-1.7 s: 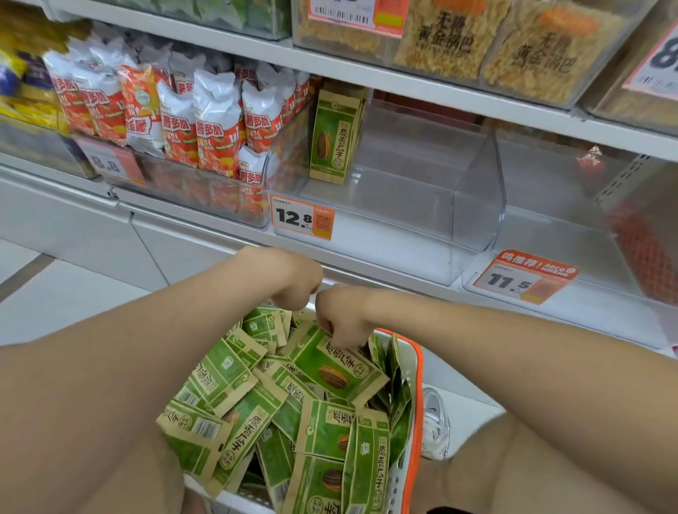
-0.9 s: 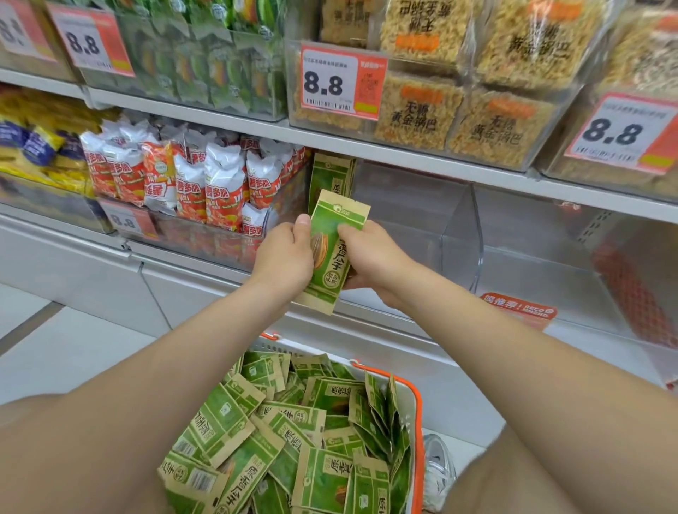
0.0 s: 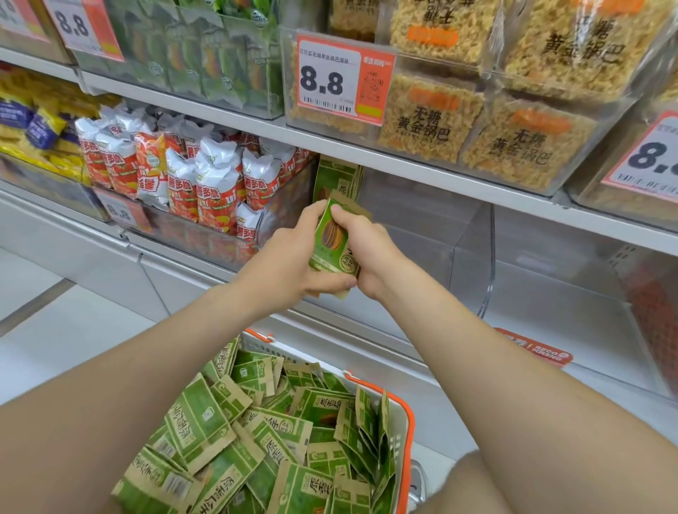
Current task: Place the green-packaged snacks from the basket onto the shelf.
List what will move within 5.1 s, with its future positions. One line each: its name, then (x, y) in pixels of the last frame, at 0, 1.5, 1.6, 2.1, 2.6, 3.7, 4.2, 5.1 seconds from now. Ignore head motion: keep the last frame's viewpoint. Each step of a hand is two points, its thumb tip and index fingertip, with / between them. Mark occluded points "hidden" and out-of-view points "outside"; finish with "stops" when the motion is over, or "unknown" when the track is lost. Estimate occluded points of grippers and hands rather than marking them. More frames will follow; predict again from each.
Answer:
green sunflower seed packet: (337, 242) (328, 199) (329, 197) (307, 251) (307, 251) (307, 251) hidden hidden
green sunflower seed packet: (323, 409) (323, 409) (323, 409) (323, 409) (323, 409) (284, 367) (333, 284) (322, 238)
left hand: (351, 277)/(330, 205) (325, 266)/(296, 273) (328, 267)/(300, 253) (293, 349)/(277, 344) (284, 368)/(278, 360) (261, 347)/(254, 329) (319, 240)/(316, 258) (268, 234)/(279, 242)
right hand: (329, 213)/(324, 222) (338, 213)/(372, 199) (340, 218)/(359, 208) (326, 300)/(320, 320) (344, 401)/(316, 396) (286, 316)/(273, 313) (346, 229)/(355, 214) (323, 226)/(334, 228)

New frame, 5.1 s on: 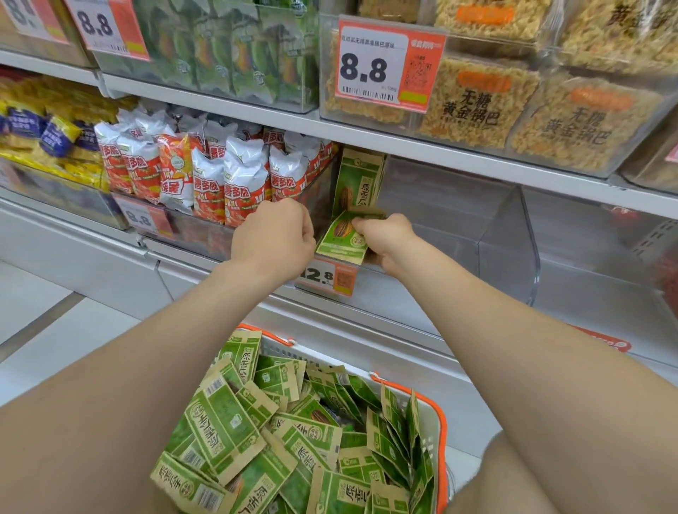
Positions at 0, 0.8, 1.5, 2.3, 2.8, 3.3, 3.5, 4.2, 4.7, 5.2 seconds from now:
green sunflower seed packet: hidden (344, 217) (354, 204) (353, 196) hidden hidden hidden hidden hidden hidden
green sunflower seed packet: (347, 236) (337, 237) (350, 211) (349, 202) (348, 196) stops
green sunflower seed packet: hidden hidden hidden hidden hidden hidden hidden (377, 418) (342, 315) (356, 223)
left hand: (301, 232)/(313, 240) (312, 232)/(314, 239) (311, 233)/(315, 241) (316, 237)/(318, 241) (328, 301)/(317, 308) (351, 374)/(340, 364) (363, 378)/(352, 365) (316, 344)/(305, 354) (352, 307)/(355, 290) (372, 246)/(358, 261)
right hand: (351, 224)/(363, 225) (321, 241)/(326, 237) (335, 218)/(352, 195) (333, 216)/(352, 217) (353, 260)/(345, 266) (402, 397)/(399, 397) (422, 433)/(433, 431) (360, 377)/(361, 386) (367, 252)/(364, 261) (393, 192)/(363, 215)

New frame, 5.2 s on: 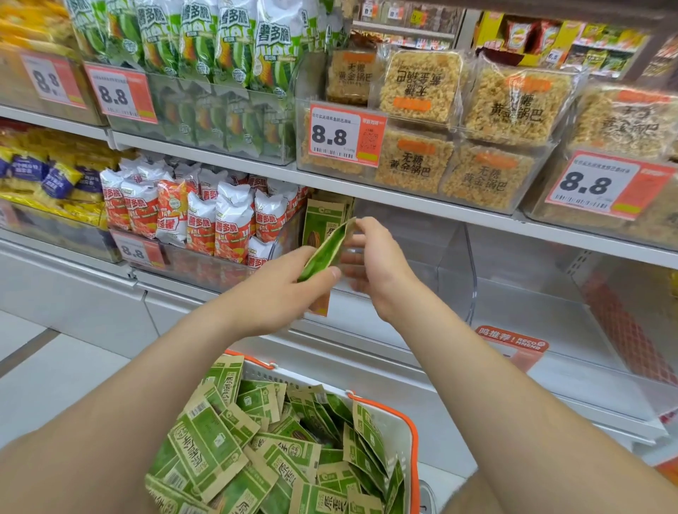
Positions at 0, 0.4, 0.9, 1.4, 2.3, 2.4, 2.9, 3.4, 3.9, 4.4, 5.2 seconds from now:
green sunflower seed packet: (326, 251) (324, 288) (308, 263) (334, 234) (317, 253) (315, 255) (307, 262) (314, 245) (318, 246) (318, 242) (314, 258)
left hand: (338, 268)/(328, 281) (308, 243)/(307, 287) (284, 226)/(284, 235) (309, 267)/(298, 259) (290, 277)/(277, 288) (291, 289)/(269, 299) (301, 306)/(289, 316) (295, 307)/(285, 315) (297, 311)/(288, 319) (295, 310)/(286, 318) (297, 315)/(286, 324)
right hand: (355, 227)/(333, 245) (330, 212)/(341, 248) (317, 228)/(318, 249) (339, 229)/(353, 229) (326, 254)/(341, 257) (330, 258)/(343, 259) (308, 273)/(326, 258) (317, 249)/(324, 242) (315, 248)/(329, 245) (321, 248)/(337, 241) (318, 268)/(331, 265)

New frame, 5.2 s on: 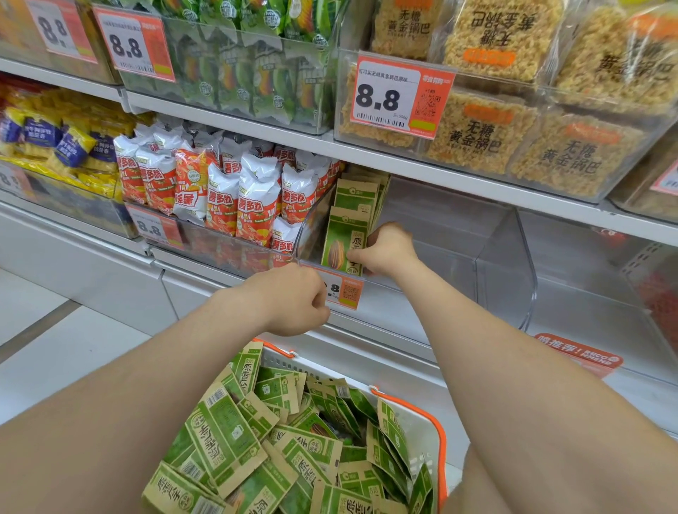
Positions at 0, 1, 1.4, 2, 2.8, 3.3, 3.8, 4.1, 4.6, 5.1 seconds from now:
green sunflower seed packet: (344, 244) (342, 249) (342, 249) (342, 249) (342, 249) (346, 236) (350, 224) stops
green sunflower seed packet: hidden hidden hidden (354, 374) (376, 226) (343, 244) (341, 233) (345, 229) stops
left hand: (326, 308)/(314, 317) (359, 404)/(343, 399) (358, 395)/(338, 389) (338, 308)/(329, 323) (305, 251)/(322, 245) (302, 254)/(317, 257) (305, 254)/(319, 256) (306, 253)/(318, 257) (310, 255)/(320, 258) (313, 258)/(323, 261)
right hand: (347, 255)/(361, 252) (399, 428)/(384, 427) (401, 423)/(393, 422) (381, 311)/(373, 301) (379, 209)/(392, 222) (323, 271)/(344, 255) (320, 254)/(354, 236) (321, 248)/(391, 218) (326, 245)/(348, 224) (323, 226)/(346, 214)

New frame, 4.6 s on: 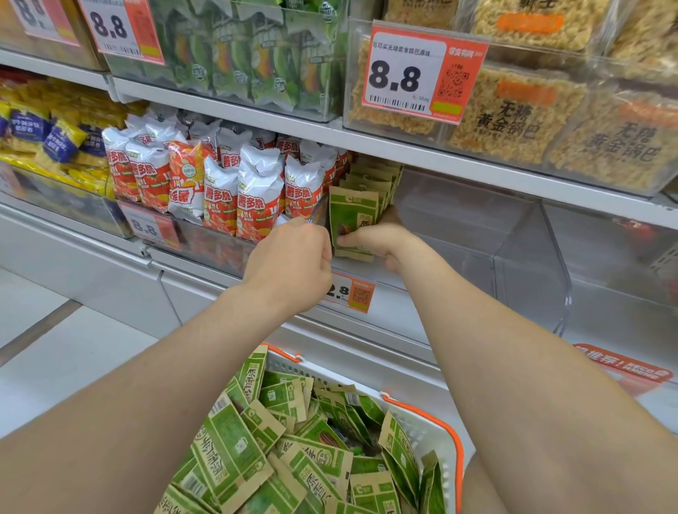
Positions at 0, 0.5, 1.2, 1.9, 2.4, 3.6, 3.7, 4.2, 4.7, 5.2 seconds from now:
green sunflower seed packet: (353, 223) (355, 224) (356, 225) (353, 264) (353, 264) (353, 264) (353, 264) (353, 264) (353, 264) hidden
green sunflower seed packet: outside outside outside outside outside (401, 368) (403, 326) (433, 232) (429, 263) (383, 247)
left hand: (317, 257)/(328, 259) (321, 259)/(331, 262) (322, 262)/(333, 264) (340, 309)/(325, 313) (358, 422)/(351, 400) (399, 405)/(375, 336) (381, 335)/(377, 304) (336, 282)/(343, 240) (337, 245)/(336, 248) (336, 216)/(335, 197)
right hand: (334, 244)/(357, 220) (331, 223)/(355, 210) (334, 220)/(345, 209) (361, 286)/(383, 277) (424, 425)/(411, 426) (421, 307)/(402, 300) (436, 262)/(412, 272) (435, 218)/(453, 205) (427, 253)/(424, 237) (381, 236)/(390, 225)

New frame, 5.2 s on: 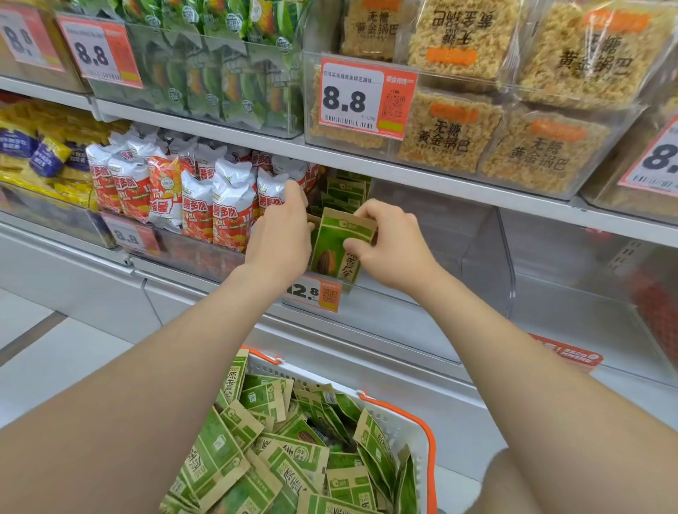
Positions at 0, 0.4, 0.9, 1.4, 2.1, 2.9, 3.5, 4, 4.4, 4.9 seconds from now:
green sunflower seed packet: (341, 249) (331, 235) (328, 230) (327, 225) (323, 228) (325, 241) (321, 239) (321, 239) (321, 239) hidden
green sunflower seed packet: (211, 454) (211, 454) (211, 454) (211, 454) (211, 454) (211, 454) (211, 454) (192, 454) (258, 370) (311, 272)
left hand: (304, 223)/(302, 206) (301, 251)/(313, 218) (303, 266)/(316, 250) (302, 263)/(310, 252) (317, 260)/(310, 278) (316, 268)/(310, 263) (231, 363)/(245, 361) (225, 345)/(246, 345) (223, 371)/(230, 352) (292, 263)/(290, 283)
right hand: (345, 240)/(351, 230) (320, 240)/(352, 225) (312, 240)/(321, 228) (310, 213)/(336, 219) (306, 194)/(346, 206) (346, 241)/(335, 232) (269, 440)/(241, 416) (207, 489)/(191, 466) (261, 376)/(242, 349) (311, 272)/(328, 239)

